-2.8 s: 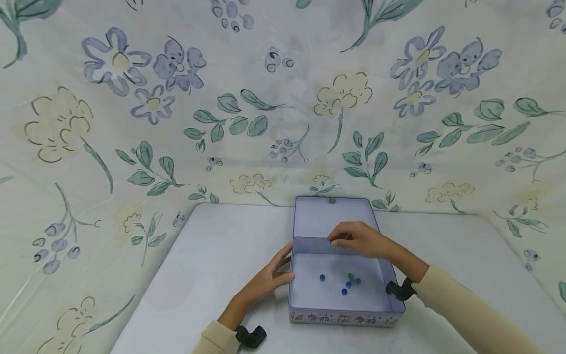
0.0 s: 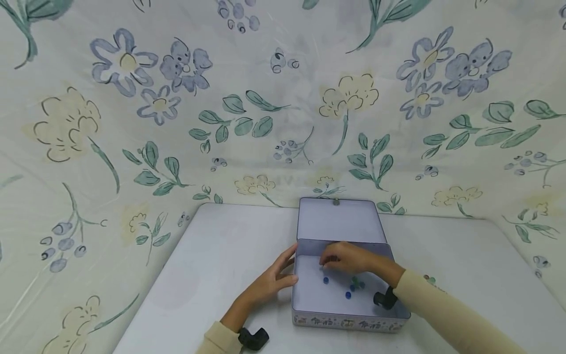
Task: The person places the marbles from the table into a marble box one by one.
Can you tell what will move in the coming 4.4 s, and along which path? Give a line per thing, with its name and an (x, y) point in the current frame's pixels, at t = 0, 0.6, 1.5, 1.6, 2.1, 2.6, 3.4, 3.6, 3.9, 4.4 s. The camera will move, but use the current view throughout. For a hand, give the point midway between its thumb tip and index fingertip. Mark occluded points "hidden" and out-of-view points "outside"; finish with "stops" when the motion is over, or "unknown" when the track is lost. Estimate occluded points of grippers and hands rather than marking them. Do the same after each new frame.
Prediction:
blue glass marble: (321, 265) (322, 270) (324, 271) (325, 271) (327, 275) (328, 275) (326, 275) (324, 276) (347, 283) (347, 283)
right hand: (308, 266) (310, 269) (312, 273) (312, 273) (312, 273) (313, 274) (312, 274) (312, 271) (314, 264) (343, 249)

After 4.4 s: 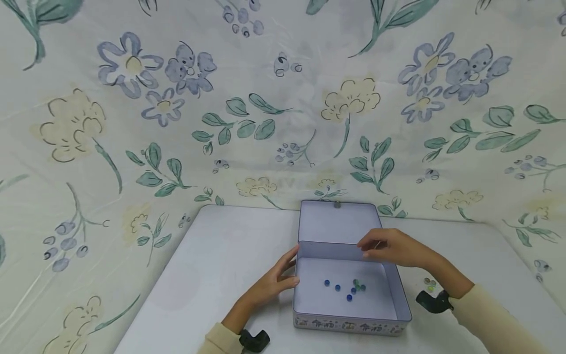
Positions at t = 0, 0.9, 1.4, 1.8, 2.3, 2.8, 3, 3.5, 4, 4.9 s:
green glass marble: (432, 283) (432, 283) (432, 283) (433, 283) (433, 282) (434, 277) (434, 274) (427, 263) (410, 257) (395, 256)
right hand: (345, 251) (411, 263) (413, 274) (413, 279) (414, 279) (415, 274) (416, 272) (408, 261) (392, 256) (378, 255)

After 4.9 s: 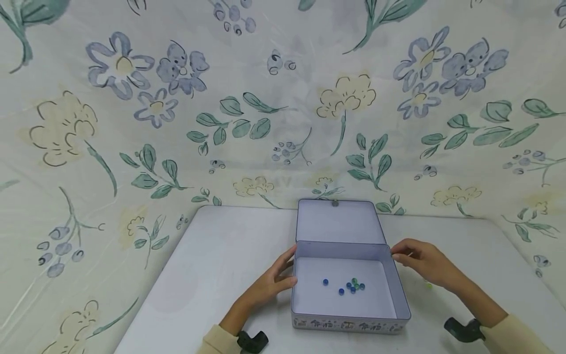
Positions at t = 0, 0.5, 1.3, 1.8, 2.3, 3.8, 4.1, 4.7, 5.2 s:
green glass marble: (393, 255) (382, 248) (356, 246) (339, 250) (332, 252) (318, 261) (318, 266) (317, 268) (318, 274)
right hand: (376, 253) (365, 249) (339, 245) (324, 249) (316, 252) (302, 261) (302, 266) (302, 268) (302, 271)

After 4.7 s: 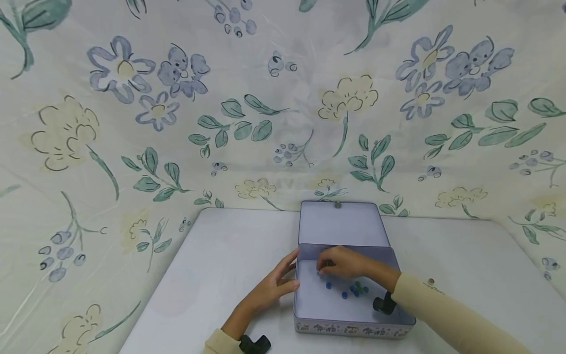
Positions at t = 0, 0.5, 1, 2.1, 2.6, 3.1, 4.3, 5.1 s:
green glass marble: (319, 272) (321, 276) (321, 279) (321, 281) (349, 282) stops
right hand: (304, 270) (305, 274) (305, 276) (304, 277) (302, 272) (321, 249) (400, 248) (411, 260)

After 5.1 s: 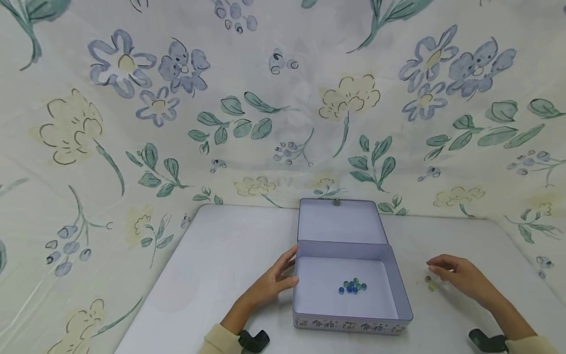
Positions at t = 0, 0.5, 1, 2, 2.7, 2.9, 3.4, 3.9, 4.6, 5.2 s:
brown glass marble: (428, 278) (428, 278) (426, 282) (426, 279) (423, 267) (422, 266) (416, 262) (410, 260) (395, 257) (375, 257)
right hand: (409, 264) (408, 275) (407, 279) (408, 277) (405, 265) (404, 264) (398, 260) (394, 258) (379, 254) (359, 254)

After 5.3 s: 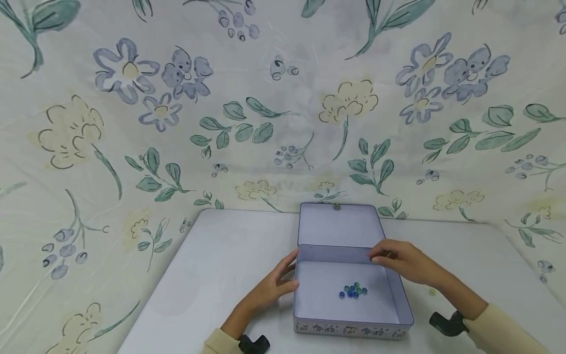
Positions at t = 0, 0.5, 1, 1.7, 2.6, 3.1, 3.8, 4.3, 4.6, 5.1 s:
brown glass marble: (371, 259) (347, 257) (334, 256) (327, 267) (323, 271) (325, 279) (329, 285) (330, 285) (330, 285) (335, 287)
right hand: (355, 258) (331, 257) (318, 257) (312, 267) (308, 271) (309, 278) (312, 281) (312, 282) (309, 278) (326, 260)

